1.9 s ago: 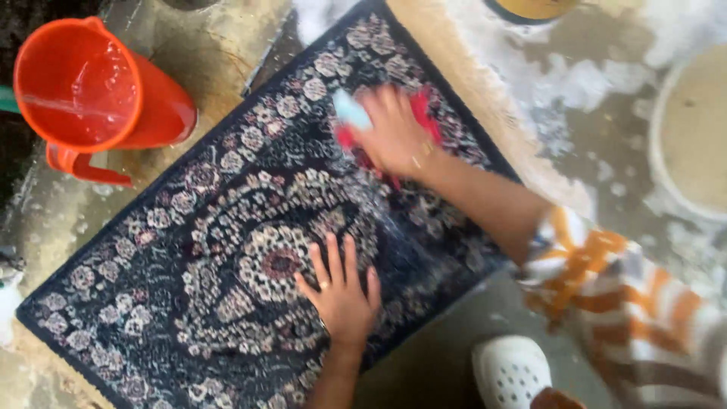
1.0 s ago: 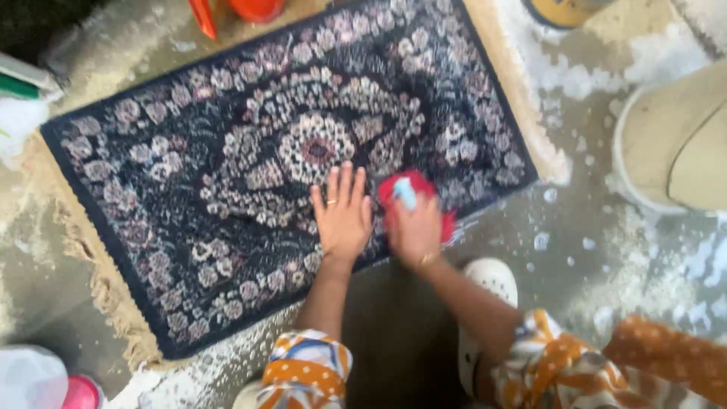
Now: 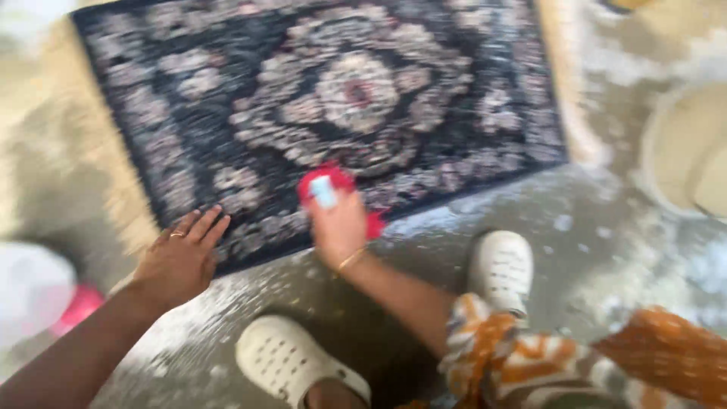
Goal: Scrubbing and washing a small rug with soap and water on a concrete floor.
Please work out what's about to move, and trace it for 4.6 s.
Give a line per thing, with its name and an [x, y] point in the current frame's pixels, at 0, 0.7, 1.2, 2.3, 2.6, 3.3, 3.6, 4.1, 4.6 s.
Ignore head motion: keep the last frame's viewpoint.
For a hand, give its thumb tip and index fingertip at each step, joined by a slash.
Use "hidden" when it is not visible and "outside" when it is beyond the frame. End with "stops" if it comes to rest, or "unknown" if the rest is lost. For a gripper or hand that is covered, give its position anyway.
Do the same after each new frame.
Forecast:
red scrubbing cloth with light blue soap bar: [336, 200] [374, 150] [196, 290] [90, 51] [150, 123] [376, 43] [365, 45] [236, 72] [132, 93]
orange plastic mug: outside outside outside outside outside outside outside [54, 141] outside
left hand: [216, 259]/[227, 216] [150, 256]/[151, 233] [127, 259]/[116, 234] [208, 258]/[146, 220] [212, 262]/[146, 219] outside outside [27, 140]/outside outside
right hand: [317, 204]/[323, 203] [366, 158]/[370, 143] [202, 310]/[189, 307] [75, 71]/[47, 46] [148, 140]/[127, 122] [334, 54]/[361, 6] [325, 59]/[351, 11] [227, 89]/[215, 62] [122, 115]/[100, 101]

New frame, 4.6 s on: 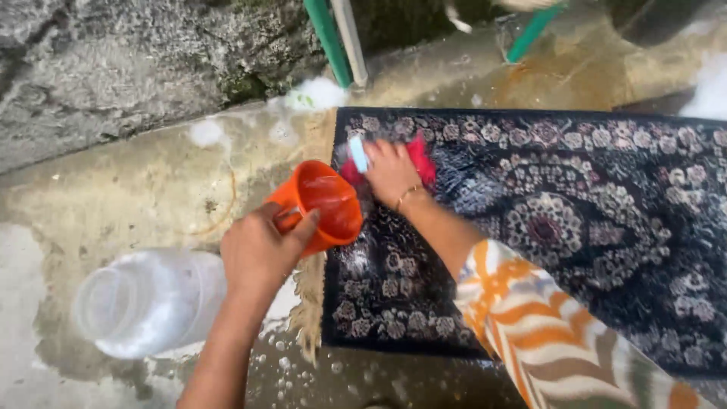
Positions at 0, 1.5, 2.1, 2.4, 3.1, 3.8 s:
red scrubbing cloth with light blue soap bar: [384, 162] [711, 160] [656, 162] [651, 164] outside outside
orange plastic mug: [318, 208] [582, 98] [530, 43] [529, 43] [540, 41] [540, 41]
left hand: [316, 219]/[288, 215] [708, 169]/[712, 141] [592, 72]/[579, 73] [591, 90]/[561, 87] [615, 265]/[611, 230] [567, 265]/[548, 237]
right hand: [369, 175]/[360, 160] [685, 164]/[693, 159] [613, 168]/[634, 138] [624, 166]/[645, 140] outside outside

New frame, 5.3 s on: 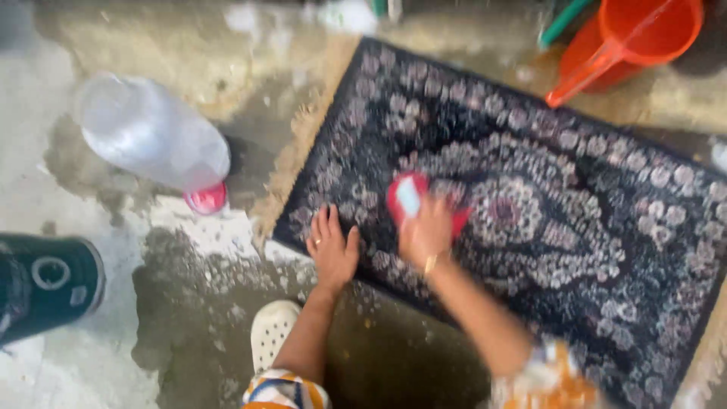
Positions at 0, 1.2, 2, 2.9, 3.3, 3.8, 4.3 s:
red scrubbing cloth with light blue soap bar: [420, 207] [325, 171] [450, 248] [557, 306] [390, 204] [607, 307] [478, 260]
left hand: [357, 230]/[331, 207] [274, 188]/[281, 188] [340, 235]/[312, 185] [357, 255]/[333, 186] [365, 262]/[349, 190] [371, 262]/[360, 190] [415, 271]/[442, 211]
right hand: [407, 222]/[414, 213] [327, 187]/[312, 180] [462, 246]/[457, 257] [529, 309]/[513, 290] [378, 207]/[391, 190] [608, 303]/[622, 297] [450, 277]/[467, 243]

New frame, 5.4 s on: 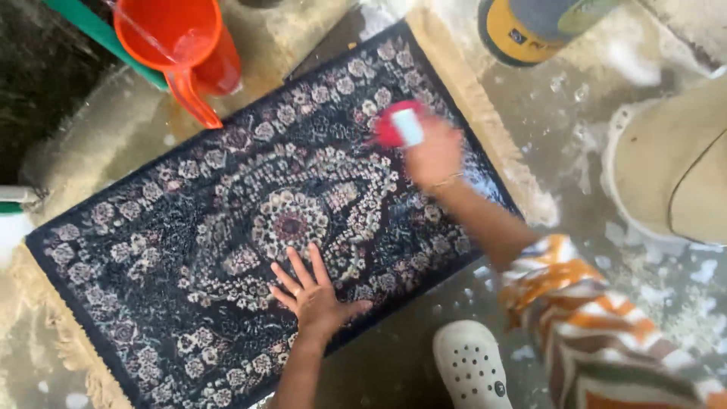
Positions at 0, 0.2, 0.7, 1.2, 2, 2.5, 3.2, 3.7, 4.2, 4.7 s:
red scrubbing cloth with light blue soap bar: [407, 128] [466, 96] [309, 119] [450, 100] [273, 315] [311, 161] outside [237, 329] [177, 240] [26, 57]
left hand: [371, 305]/[308, 242] [370, 301]/[308, 241] [373, 297]/[307, 241] [369, 298]/[306, 237] outside/[154, 398] outside/[129, 404] outside outside [111, 342]/[91, 308] outside
right hand: [406, 149]/[409, 132] [450, 117]/[455, 97] [309, 132]/[307, 114] [435, 107]/[440, 78] [265, 330]/[243, 313] [287, 191]/[291, 160] outside [254, 335]/[243, 345] [168, 254]/[154, 236] [51, 103]/outside

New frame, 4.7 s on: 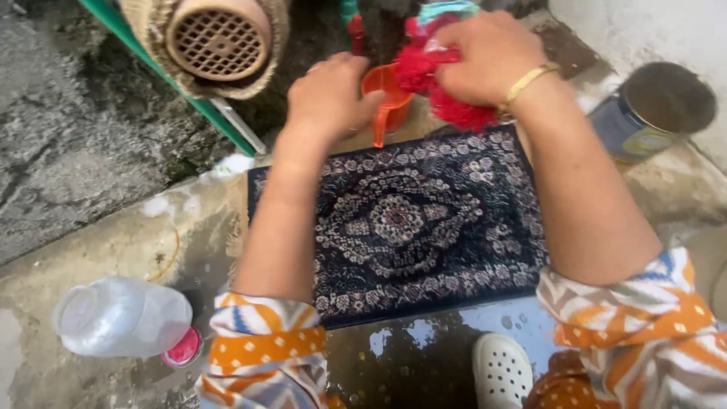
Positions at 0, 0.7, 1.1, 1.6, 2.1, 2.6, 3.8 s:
red scrubbing cloth with light blue soap bar: [443, 68] [427, 75] [441, 89] [432, 153] [428, 195] [433, 188] [404, 180]
orange plastic mug: [386, 97] [386, 97] [386, 97] [386, 97] [378, 105] [339, 171] [292, 188]
left hand: [380, 101]/[363, 65] [388, 84]/[361, 38] [386, 114]/[368, 88] [386, 137]/[380, 142] [375, 110]/[374, 127] [321, 160]/[323, 175] [315, 196]/[297, 194]
right hand: [447, 75]/[431, 58] [436, 68]/[424, 47] [452, 90]/[437, 71] [442, 146]/[432, 128] [408, 204]/[419, 170] [412, 205]/[418, 170] [388, 174]/[389, 162]

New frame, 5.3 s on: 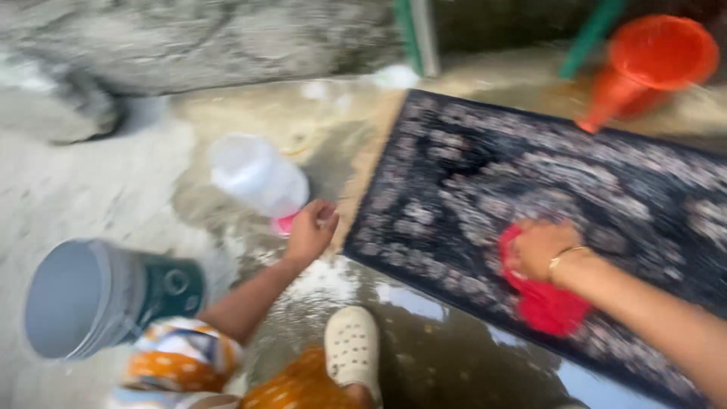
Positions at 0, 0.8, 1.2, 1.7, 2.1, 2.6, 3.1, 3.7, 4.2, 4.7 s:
translucent plastic detergent jar: [258, 176] [255, 149] [271, 102] [420, 112] [473, 124] [470, 145] [398, 131] [339, 96] [407, 105] [505, 136]
left hand: [336, 215]/[330, 206] [265, 138]/[198, 113] [329, 144]/[320, 100] [471, 173]/[512, 128] [542, 200]/[600, 160] [527, 202]/[583, 161] [432, 133]/[383, 62] [355, 76]/[300, 41] [430, 104]/[387, 32] [539, 162]/[542, 69]
right hand: [507, 267]/[515, 257] [358, 194]/[357, 188] [439, 184]/[436, 177] [527, 181]/[515, 170] [558, 189]/[545, 164] [555, 196]/[546, 169] [504, 152]/[499, 148] [459, 187]/[447, 183] [622, 197]/[617, 180] outside

